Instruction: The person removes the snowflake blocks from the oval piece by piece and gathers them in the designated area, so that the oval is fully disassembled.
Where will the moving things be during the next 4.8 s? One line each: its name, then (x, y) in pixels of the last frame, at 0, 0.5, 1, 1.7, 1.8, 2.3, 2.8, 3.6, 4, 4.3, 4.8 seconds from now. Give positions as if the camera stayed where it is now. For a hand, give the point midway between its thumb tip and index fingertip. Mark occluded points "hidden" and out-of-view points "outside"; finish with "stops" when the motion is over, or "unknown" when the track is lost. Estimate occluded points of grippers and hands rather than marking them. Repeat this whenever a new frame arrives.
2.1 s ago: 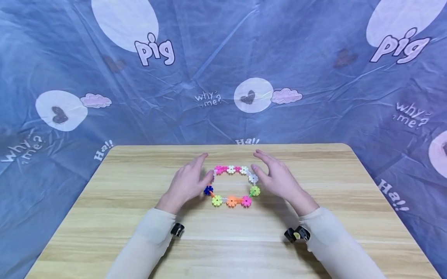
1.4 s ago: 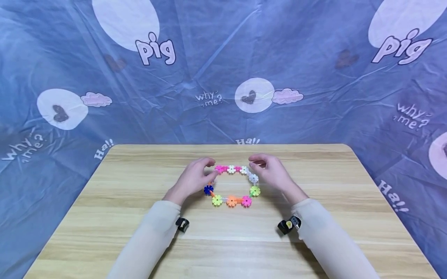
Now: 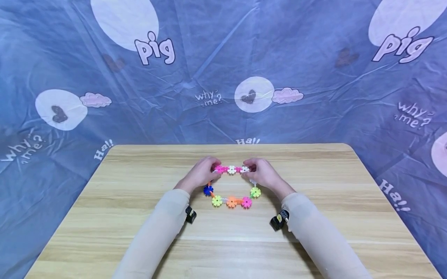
left hand: (225, 170) (225, 169) (224, 169) (226, 168) (227, 168) (232, 167) (232, 169) (238, 174) stops

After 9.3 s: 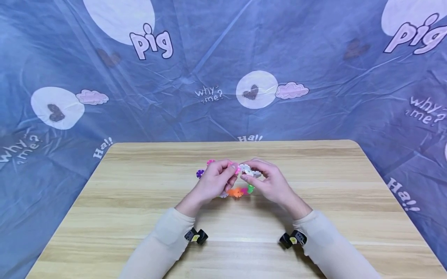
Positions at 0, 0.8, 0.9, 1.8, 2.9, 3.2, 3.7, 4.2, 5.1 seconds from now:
pink snowflake block: (236, 168) (230, 165) (228, 165) (200, 164) (165, 161) (159, 162) (153, 164) (150, 165) hidden
left hand: (242, 173) (238, 170) (234, 168) (204, 166) (165, 162) (158, 163) (151, 166) (146, 168) (161, 163)

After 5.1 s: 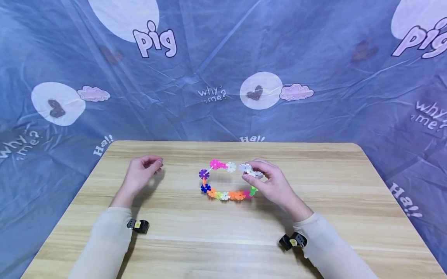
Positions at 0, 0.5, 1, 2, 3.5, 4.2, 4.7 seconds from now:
white snowflake block: (245, 167) (245, 168) (245, 168) (244, 167) (236, 166) (232, 168) (231, 168)
left hand: (163, 162) (180, 163) (194, 164) (221, 168) (236, 168) stops

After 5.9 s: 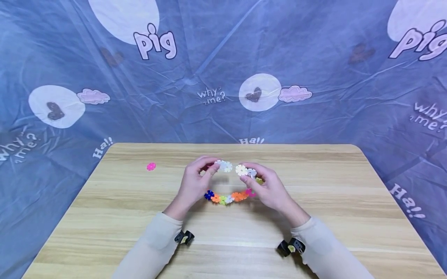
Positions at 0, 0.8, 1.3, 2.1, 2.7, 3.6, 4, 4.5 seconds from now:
white snowflake block: (221, 165) (198, 159) (184, 159) (168, 160) (161, 161) (158, 165) stops
left hand: (224, 164) (198, 160) (185, 160) (168, 161) (160, 161) stops

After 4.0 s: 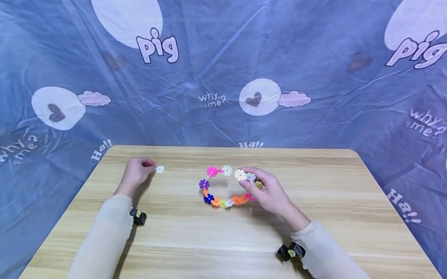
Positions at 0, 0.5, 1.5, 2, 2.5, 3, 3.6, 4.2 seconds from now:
left hand: (157, 168) (159, 166) (184, 170) (199, 172) (214, 173) (226, 176) (235, 178) (235, 179)

